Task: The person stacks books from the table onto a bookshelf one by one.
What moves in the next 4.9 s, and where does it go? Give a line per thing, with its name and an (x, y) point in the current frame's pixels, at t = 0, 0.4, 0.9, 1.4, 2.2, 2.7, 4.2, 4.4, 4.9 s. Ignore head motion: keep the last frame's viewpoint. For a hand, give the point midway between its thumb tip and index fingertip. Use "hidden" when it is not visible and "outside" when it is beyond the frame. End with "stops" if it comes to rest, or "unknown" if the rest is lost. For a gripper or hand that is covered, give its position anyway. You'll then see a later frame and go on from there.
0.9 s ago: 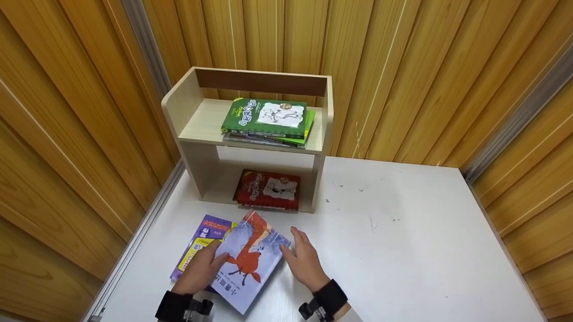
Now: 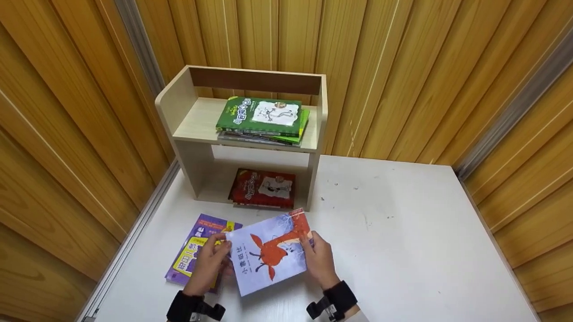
light blue book with orange deer cover: (270, 252) (273, 243) (272, 231) (263, 223) (263, 180) (263, 185) stops
left hand: (236, 241) (248, 246) (239, 240) (237, 238) (245, 190) (242, 181) (213, 252) (202, 260) (199, 265)
right hand: (304, 241) (309, 241) (310, 236) (297, 232) (292, 189) (298, 180) (250, 243) (243, 250) (245, 258)

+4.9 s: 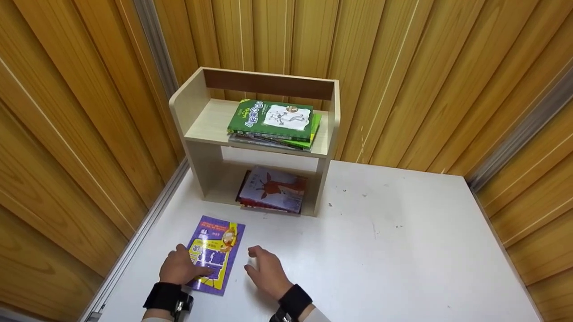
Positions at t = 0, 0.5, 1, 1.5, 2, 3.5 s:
purple and yellow book: (212, 254) (217, 253) (248, 271) (268, 272) (288, 251) (278, 184)
left hand: (205, 267) (203, 250) (239, 256) (256, 254) (259, 248) (257, 192)
right hand: (251, 261) (259, 256) (286, 238) (293, 251) (318, 244) (304, 197)

